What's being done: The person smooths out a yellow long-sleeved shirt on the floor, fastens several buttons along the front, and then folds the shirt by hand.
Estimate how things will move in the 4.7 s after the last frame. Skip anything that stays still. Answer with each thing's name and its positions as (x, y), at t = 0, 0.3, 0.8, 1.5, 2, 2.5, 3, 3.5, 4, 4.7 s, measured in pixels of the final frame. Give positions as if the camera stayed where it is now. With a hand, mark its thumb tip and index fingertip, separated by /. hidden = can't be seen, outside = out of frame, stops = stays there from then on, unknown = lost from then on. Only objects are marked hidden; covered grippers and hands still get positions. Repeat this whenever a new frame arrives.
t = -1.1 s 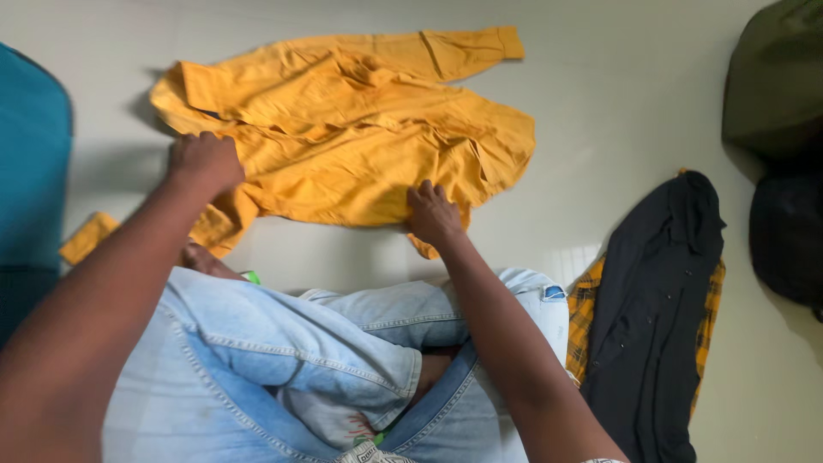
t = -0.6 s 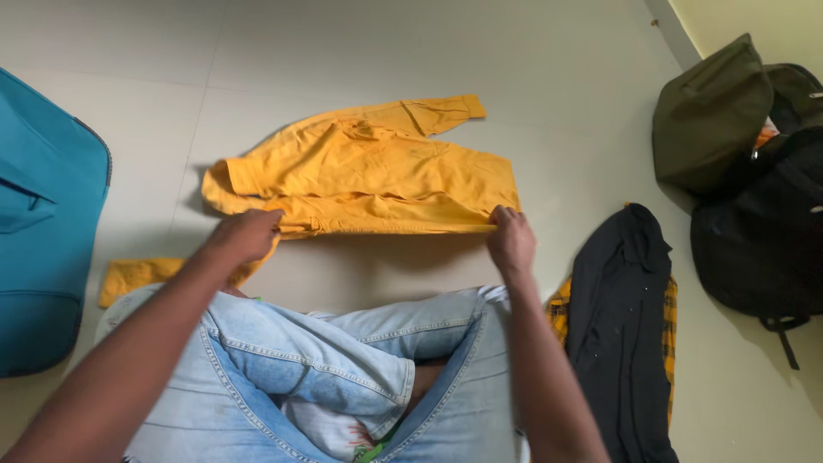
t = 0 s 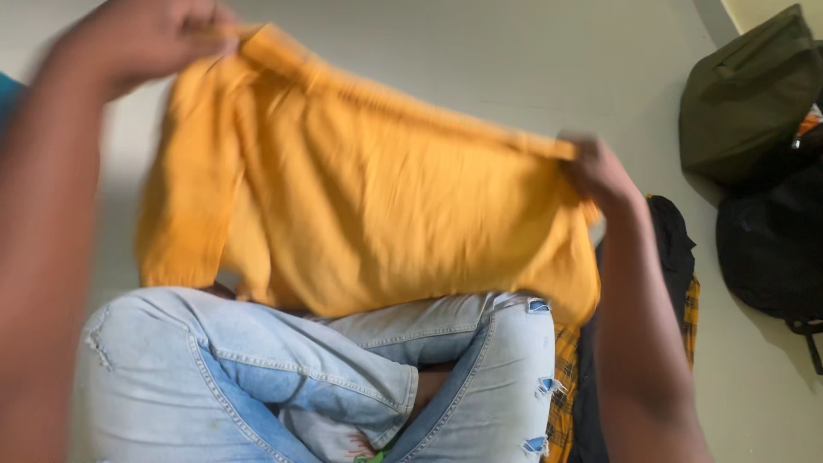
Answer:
yellow long-sleeved shirt: (379, 206) (380, 200) (375, 197) (375, 160) (371, 208) (379, 205) (364, 193) (374, 201) (360, 198) (390, 200)
left hand: (217, 40)/(221, 39) (256, 137)/(237, 132) (268, 250)/(248, 234) (237, 142)/(242, 131) (223, 214)/(200, 214) (314, 178)/(301, 145) (298, 132)/(276, 99) unknown
right hand: (567, 165)/(565, 171) (517, 150)/(526, 132) (501, 261)/(515, 258) (555, 194)/(557, 190) (519, 213)/(538, 204) (357, 304)/(321, 252) (470, 125)/(470, 107) (531, 102)/(543, 95) (498, 144)/(504, 117) (529, 311)/(523, 292)

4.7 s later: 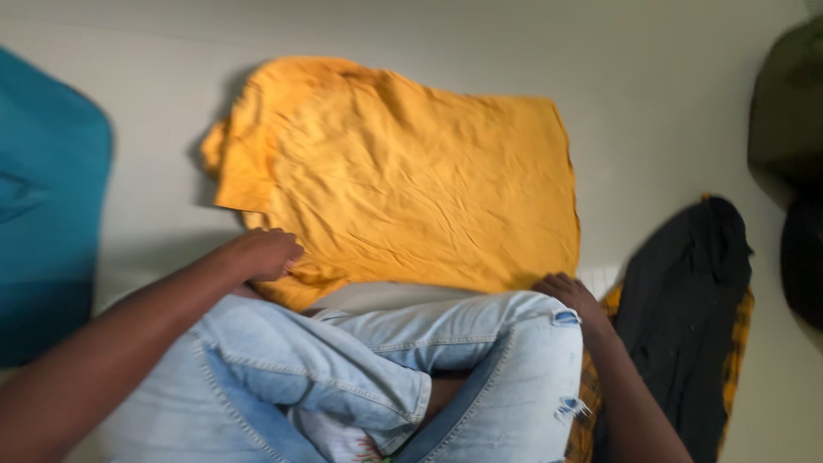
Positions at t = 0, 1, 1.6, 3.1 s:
left hand: (285, 270)/(293, 261) outside (263, 238)/(266, 231) (250, 254)/(234, 240)
right hand: (541, 308)/(537, 288) (387, 262)/(390, 252) (357, 295)/(356, 285) (350, 277)/(352, 249)

